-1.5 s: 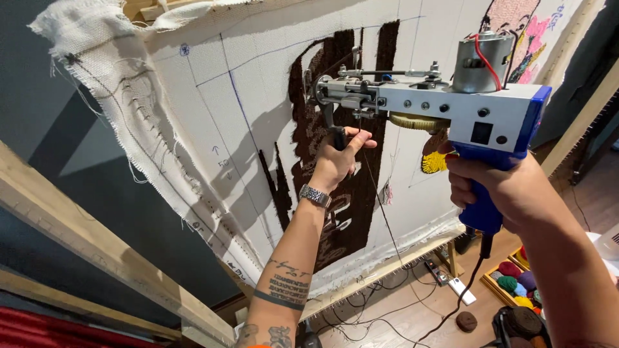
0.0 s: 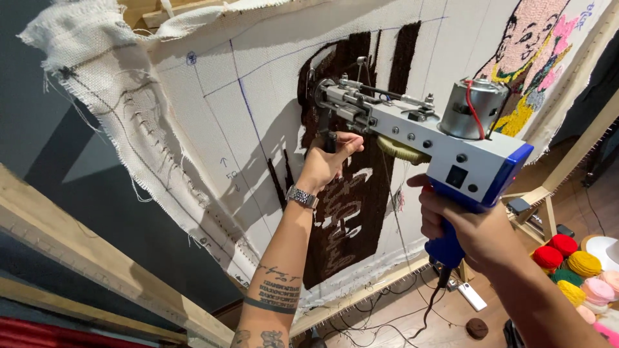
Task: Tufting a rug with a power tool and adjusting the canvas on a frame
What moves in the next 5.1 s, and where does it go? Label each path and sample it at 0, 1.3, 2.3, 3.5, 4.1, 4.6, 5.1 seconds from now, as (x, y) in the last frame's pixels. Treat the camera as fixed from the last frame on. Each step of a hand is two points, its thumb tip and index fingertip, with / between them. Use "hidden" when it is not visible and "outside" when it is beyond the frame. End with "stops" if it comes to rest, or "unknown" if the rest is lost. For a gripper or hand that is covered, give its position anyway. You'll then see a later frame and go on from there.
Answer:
blue and white tufting gun: (437, 147) (430, 149) (433, 152) (425, 147) (429, 141) (431, 132) (476, 136)
dark brown yarn strand: (397, 217) (388, 216) (393, 217) (415, 207) (415, 207) (415, 207) (437, 245)
left hand: (359, 141)/(362, 142) (352, 141)/(356, 134) (342, 137)/(345, 145) (319, 139)/(308, 147) (315, 130)/(305, 145) (323, 119)/(301, 125) (369, 135)/(374, 123)
right hand: (421, 198)/(412, 187) (415, 195)/(407, 190) (423, 196)/(411, 191) (420, 206)/(423, 212) (422, 198)/(422, 198) (425, 195)/(418, 186) (472, 203)/(457, 190)

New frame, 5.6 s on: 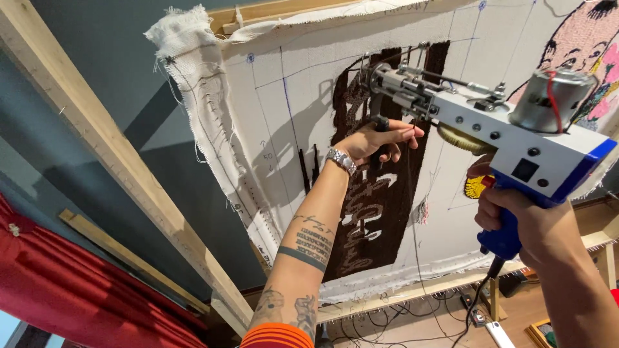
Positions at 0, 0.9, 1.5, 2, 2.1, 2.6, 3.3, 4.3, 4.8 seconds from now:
blue and white tufting gun: (498, 133) (511, 137) (489, 140) (476, 137) (478, 136) (480, 138) (477, 128) (423, 137) (437, 138)
dark brown yarn strand: (415, 227) (423, 221) (423, 221) (404, 215) (402, 215) (396, 221) (394, 221) (376, 212) (384, 207)
left hand: (410, 134)/(421, 136) (342, 101)/(340, 91) (347, 110)/(345, 107) (403, 141)/(412, 140) (407, 143)/(414, 143) (406, 156)/(408, 159) (405, 154)/(401, 156) (383, 130)/(386, 127) (387, 133)/(385, 131)
right hand: (484, 195)/(473, 177) (494, 197)/(481, 180) (479, 197)/(466, 181) (469, 194)/(459, 176) (471, 192)/(459, 176) (476, 195)/(466, 184) (471, 187)/(461, 174) (427, 189)/(422, 182) (419, 183)/(411, 176)

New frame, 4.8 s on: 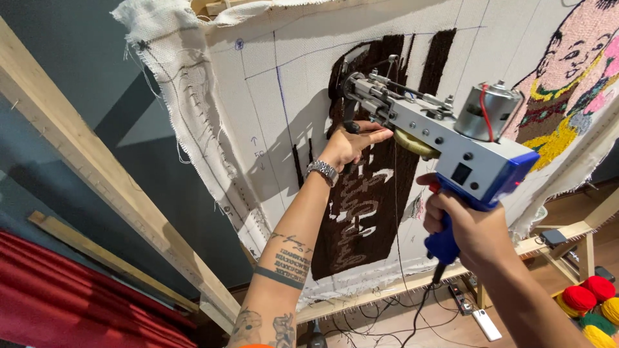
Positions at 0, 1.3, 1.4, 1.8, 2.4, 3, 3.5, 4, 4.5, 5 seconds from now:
blue and white tufting gun: (447, 141) (462, 150) (460, 150) (431, 147) (436, 140) (444, 138) (443, 134) (452, 124) (456, 117) (497, 126)
dark brown yarn strand: (398, 227) (406, 239) (409, 239) (405, 237) (402, 220) (391, 210) (396, 205) (406, 209) (417, 213) (430, 219)
left hand: (390, 134)/(386, 130) (400, 142)/(393, 132) (401, 140)/(393, 132) (371, 141)/(375, 127) (376, 127)/(368, 121) (385, 129)/(376, 119) (385, 120)/(379, 115) (384, 112)/(384, 109) (390, 105)/(380, 99) (406, 128)/(418, 120)
right hand: (429, 192)/(420, 184) (458, 218)/(442, 191) (458, 216)/(442, 191) (440, 204)/(433, 192) (417, 193)/(416, 189) (435, 196)/(425, 179) (433, 193)/(426, 177) (440, 181)/(431, 169) (444, 179)/(436, 166) (490, 198)/(470, 166)

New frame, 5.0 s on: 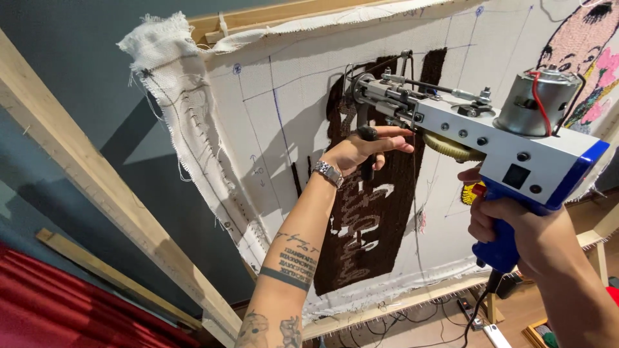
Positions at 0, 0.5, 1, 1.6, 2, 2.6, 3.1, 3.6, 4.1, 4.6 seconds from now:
blue and white tufting gun: (486, 138) (503, 149) (492, 142) (476, 139) (455, 132) (446, 132) (441, 131) (450, 123) (456, 119) (491, 127)
dark brown yarn strand: (416, 232) (412, 242) (398, 245) (394, 246) (399, 243) (398, 233) (393, 228) (401, 225) (406, 225) (427, 227)
left hand: (399, 142)/(411, 134) (422, 150)/(422, 161) (402, 166)/(400, 169) (394, 169)/(382, 169) (401, 151)/(398, 149) (390, 136)/(385, 132) (389, 131)/(385, 124) (392, 122)/(390, 118) (394, 117)/(392, 114) (407, 132)/(417, 130)
right hand: (483, 210)/(462, 178) (500, 222)/(478, 189) (491, 216)/(470, 186) (481, 214)/(458, 183) (460, 201)/(442, 171) (435, 195)/(424, 184) (438, 194)/(429, 183) (446, 186)/(438, 177) (448, 184)/(442, 173) (492, 209)/(467, 175)

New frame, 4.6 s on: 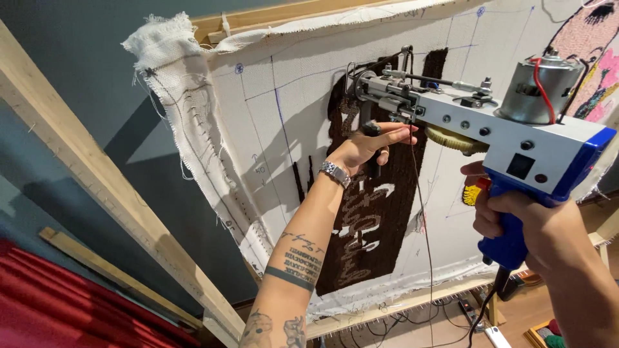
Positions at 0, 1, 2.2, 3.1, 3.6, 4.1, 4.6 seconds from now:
blue and white tufting gun: (489, 128) (522, 133) (498, 221) (363, 179) (398, 207) (409, 231) (425, 226)
dark brown yarn strand: (426, 227) (423, 247) (412, 300) (396, 278) (406, 287) (524, 283) outside
left hand: (406, 133)/(417, 131) (426, 147)/(433, 148) (408, 226)/(423, 229) (323, 224)/(329, 226) (349, 246)/(357, 247) (355, 254)/(364, 255) (361, 245)/(368, 245)
right hand: (490, 209)/(465, 176) (529, 221)/(501, 186) (486, 235)/(492, 261) outside unknown

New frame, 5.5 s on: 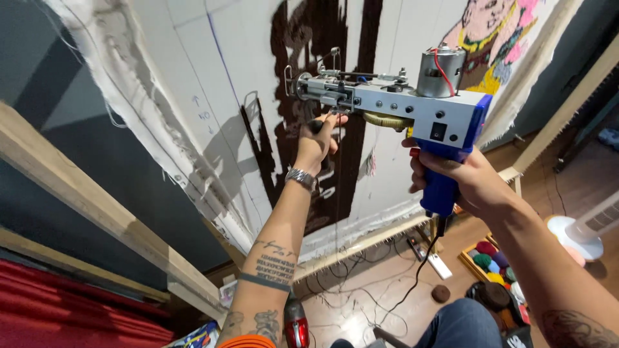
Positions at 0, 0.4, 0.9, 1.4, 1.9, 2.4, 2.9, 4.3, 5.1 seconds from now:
blue and white tufting gun: (418, 106) (417, 58) (407, 61) (397, 57) (382, 61) (374, 64) (378, 62) (423, 34) (433, 45)
dark brown yarn strand: (338, 208) (354, 181) (333, 179) (337, 178) (322, 170) (324, 168) (326, 164) (336, 157) (338, 169)
left hand: (334, 112)/(340, 115) (337, 64)/(343, 71) (331, 65)/(343, 72) (330, 63)/(338, 70) (317, 64)/(314, 71) (318, 60)/(313, 69) (320, 55)/(313, 67) (332, 56)/(347, 54) (346, 76)/(351, 81)
right hand: (416, 159)/(410, 152) (404, 112)/(407, 112) (398, 116)/(396, 110) (386, 109)/(386, 105) (364, 114)/(364, 117) (353, 113)/(353, 113) (360, 109)/(361, 110) (409, 97)/(399, 87) (420, 108)/(410, 94)

